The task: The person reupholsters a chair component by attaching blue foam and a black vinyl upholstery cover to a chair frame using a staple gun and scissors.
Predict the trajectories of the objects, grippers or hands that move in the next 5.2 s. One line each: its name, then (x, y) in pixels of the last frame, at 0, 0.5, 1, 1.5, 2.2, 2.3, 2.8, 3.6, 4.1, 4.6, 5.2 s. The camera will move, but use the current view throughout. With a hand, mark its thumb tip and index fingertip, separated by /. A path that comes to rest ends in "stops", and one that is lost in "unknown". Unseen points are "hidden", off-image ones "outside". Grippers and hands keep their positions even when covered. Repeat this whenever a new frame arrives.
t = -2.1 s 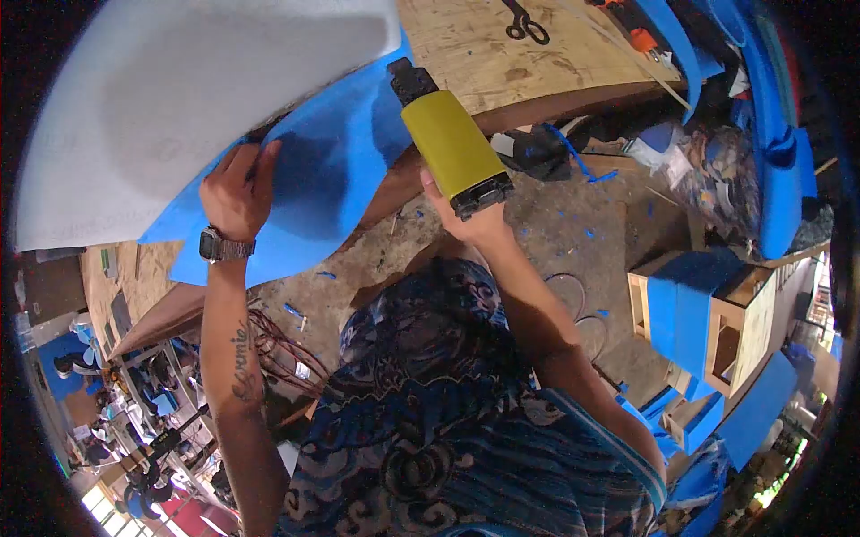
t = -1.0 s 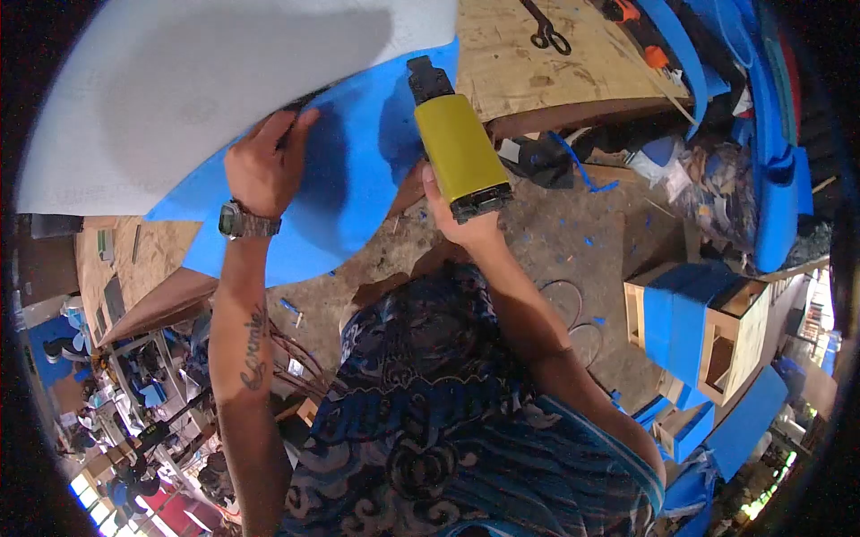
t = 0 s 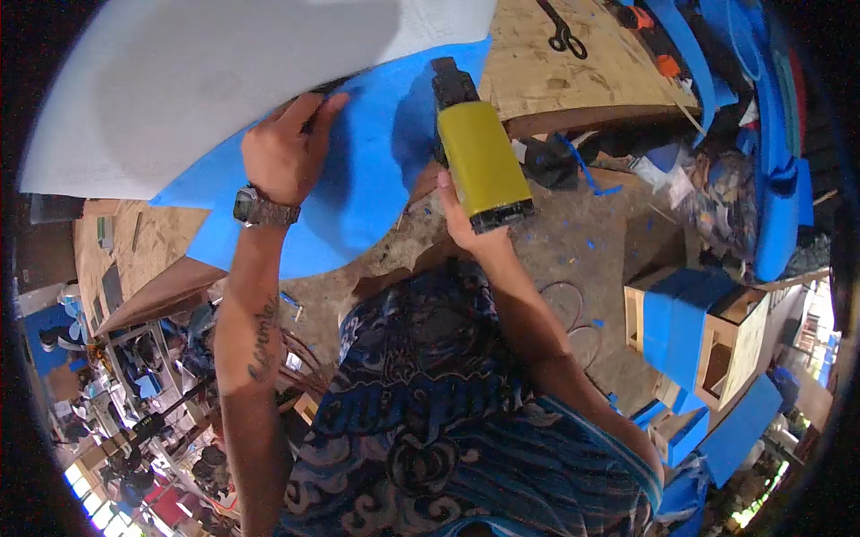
yellow pneumatic staple gun: (480, 150) (466, 141) (452, 142) (452, 169) (430, 147) (431, 147) (412, 152) (392, 179) (374, 162) (621, 136) (594, 4)
left hand: (339, 98)/(318, 108) (342, 99)/(324, 105) (344, 101)/(326, 106) (310, 125)/(283, 125) (310, 121)/(283, 122) (311, 122)/(284, 123) (308, 122)/(283, 122) (296, 129)/(276, 120) (296, 124)/(277, 119) (279, 145)/(251, 121) (348, 221)/(335, 217)
right hand: (440, 181)/(452, 151) (430, 178)/(445, 143) (416, 185)/(434, 146) (413, 216)/(418, 177) (389, 193)/(396, 163) (388, 192)/(398, 161) (377, 194)/(393, 157) (353, 209)/(365, 185) (339, 208)/(357, 165) (595, 168)/(613, 143) (601, 35)/(603, 4)

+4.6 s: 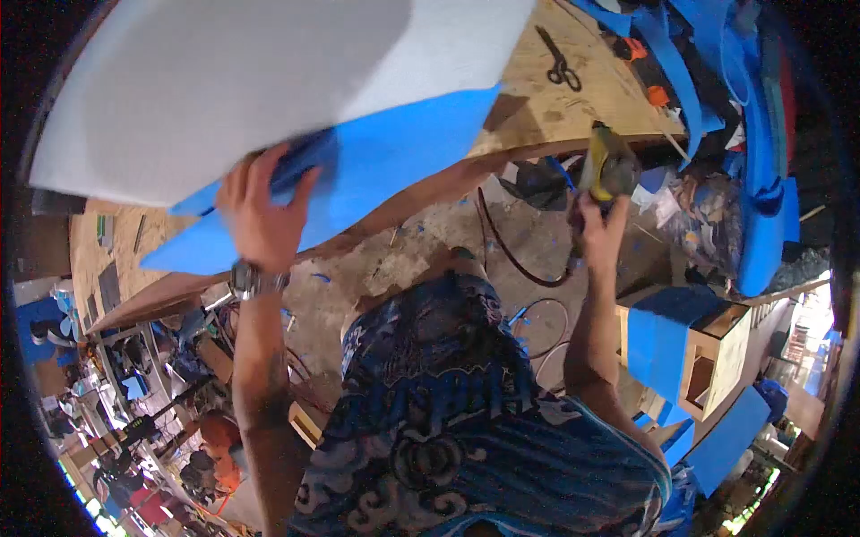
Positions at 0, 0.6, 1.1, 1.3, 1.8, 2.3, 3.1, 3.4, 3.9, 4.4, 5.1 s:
yellow pneumatic staple gun: (607, 172) (592, 38) (596, 51) stops
black scissors: (559, 62) (559, 62) (557, 58) (554, 56) (576, 135) (453, 279) (411, 228) (384, 210) (382, 198) (371, 192) (370, 194)
left hand: (308, 171)/(283, 147) (358, 241)/(344, 235) (338, 208)/(332, 213) (330, 209)/(331, 207) (333, 226)/(330, 220) (332, 223)/(323, 221) (329, 278)/(339, 265) (313, 225)/(307, 209) (306, 215)/(303, 199) stops
right hand: (583, 201)/(600, 178) (597, 68)/(601, 39) (553, 77)/(553, 62) (557, 82)/(561, 75) (575, 146)/(574, 143) (448, 286)/(445, 277) (407, 267)/(400, 239) (382, 244)/(377, 221) (378, 230)/(376, 208) (365, 228)/(368, 201) (364, 232)/(368, 207)

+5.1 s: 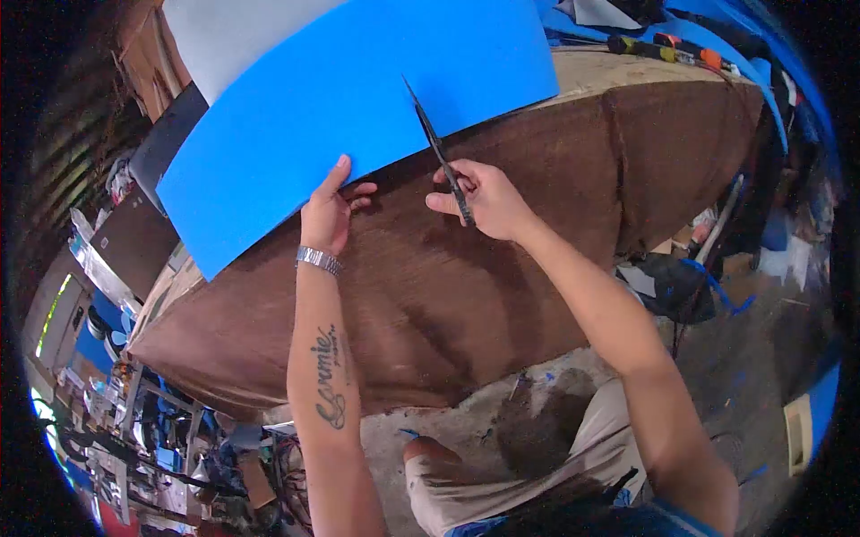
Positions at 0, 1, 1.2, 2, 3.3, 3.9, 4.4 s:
black scissors: (442, 158) (416, 95) (416, 90) (435, 88) (676, 231) hidden outside
blue foam offcut: hidden hidden hidden hidden (580, 326) hidden outside
left hand: (341, 158)/(351, 160) (335, 168)/(348, 166) (319, 174)/(334, 164) (309, 204)/(312, 189) (599, 475)/(601, 466) (831, 275)/(809, 275) (502, 321)/(484, 323)
right hand: (430, 202)/(444, 188) (399, 143)/(424, 141) (393, 127)/(420, 131) (408, 135)/(428, 127) (665, 276)/(669, 272) unknown

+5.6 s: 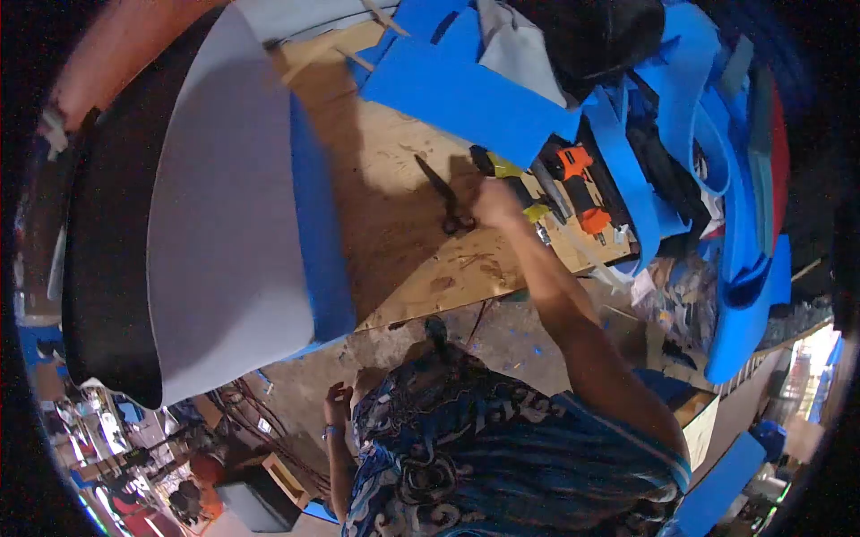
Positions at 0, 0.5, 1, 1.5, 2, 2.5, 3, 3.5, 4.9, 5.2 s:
yellow pneumatic staple gun: (512, 177) (524, 166) (432, 424) (282, 397) (277, 385) (371, 425) (462, 315) (489, 198) hidden hidden
left hand: (345, 389)/(342, 384) (267, 392)/(265, 389) (211, 399)/(203, 392) (126, 362)/(91, 344) (126, 358)/(90, 346) (230, 438)/(210, 424) (249, 365)/(246, 348) (281, 354)/(240, 356) (274, 365)/(246, 349) (277, 373)/(256, 350)
right hand: (472, 206)/(477, 191) (510, 190)/(534, 162) (391, 432)/(409, 423) (266, 412)/(269, 406) (261, 402)/(262, 394) (345, 437)/(352, 431) (451, 356)/(484, 321) (481, 237)/(491, 194) (337, 273)/(334, 233) (334, 286)/(332, 251)

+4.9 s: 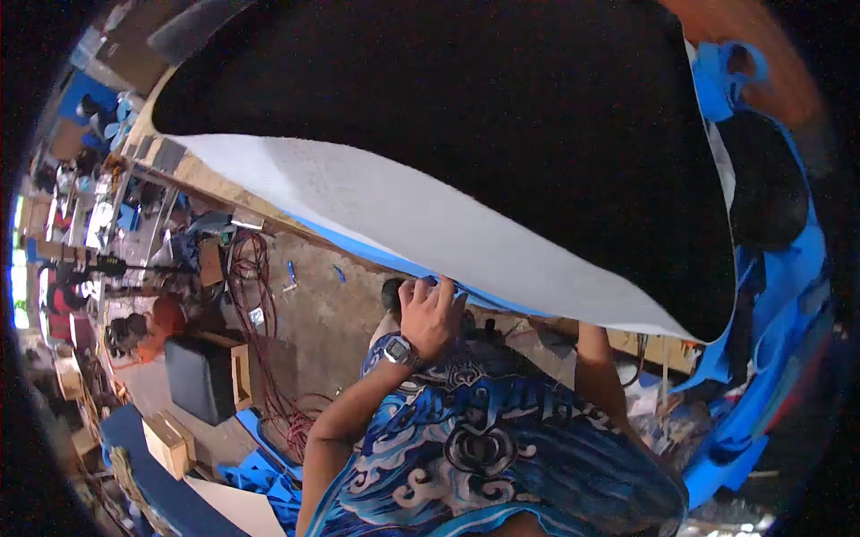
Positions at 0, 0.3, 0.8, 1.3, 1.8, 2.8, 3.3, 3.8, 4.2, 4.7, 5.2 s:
orange nail gun: (696, 310) (696, 310) (696, 310) (696, 290) (706, 397) (412, 345) (421, 332) (416, 343) (488, 420) (697, 323) (692, 298)
left hand: (458, 302)/(444, 269) (452, 311)/(454, 277) (453, 306)/(438, 274) (454, 298)/(430, 266) (440, 314)/(439, 265) (201, 200)/(237, 115) (219, 181)/(276, 75) (337, 102)/(398, 38) (357, 341)/(380, 331) (421, 278)/(421, 271) (230, 187)/(235, 167)
right hand: (566, 260)/(591, 230) (559, 269)/(582, 242) (641, 288)/(655, 278) (682, 309)/(700, 301) (681, 386)/(690, 387) (372, 328)/(375, 322) (379, 319)/(372, 320) (385, 333)/(380, 331) (463, 416)/(478, 412) (676, 342)/(703, 325) (677, 312)/(693, 303)

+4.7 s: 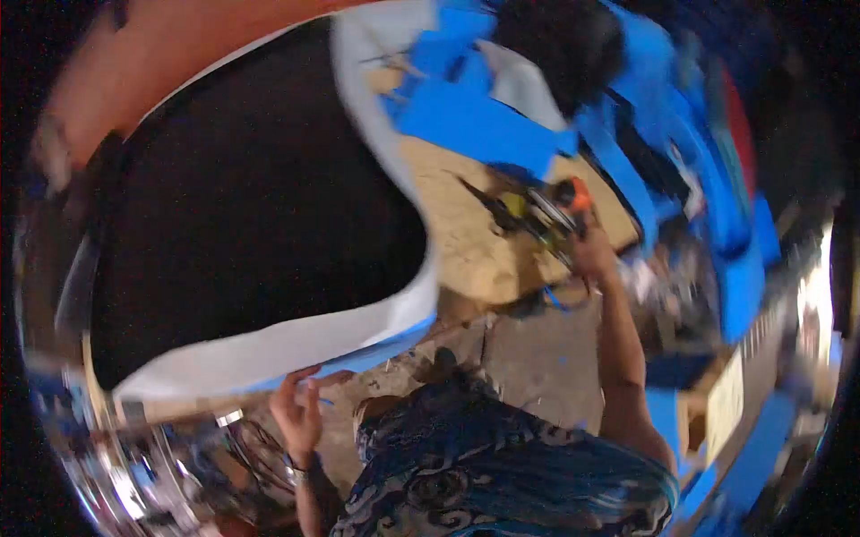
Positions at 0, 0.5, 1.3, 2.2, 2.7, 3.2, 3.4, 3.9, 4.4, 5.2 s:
orange nail gun: (575, 208) (570, 187) (574, 194) (574, 194) (574, 194) (574, 194) (574, 194) (574, 194) (574, 194) (576, 182)
chair frame with blue foam and vinyl cover: (269, 242) (269, 242) (299, 250) (274, 192) (258, 164) (270, 172) (261, 163) stops
left hand: (309, 381)/(310, 375) (176, 406)/(172, 390) (168, 349)/(172, 331) (138, 336)/(121, 318) (68, 221)/(86, 194) (193, 225)/(182, 198) (196, 216)/(189, 194) (209, 197)/(206, 187) (218, 196)/(219, 177) (230, 204)/(237, 170)
right hand: (577, 236)/(586, 201) (570, 208)/(578, 187) (480, 246)/(484, 236) (453, 185)/(452, 179) (375, 21)/(364, 13) (291, 148)/(267, 130) (283, 139)/(266, 128) (271, 158)/(259, 145) (274, 159)/(258, 153) (560, 204)/(571, 180)

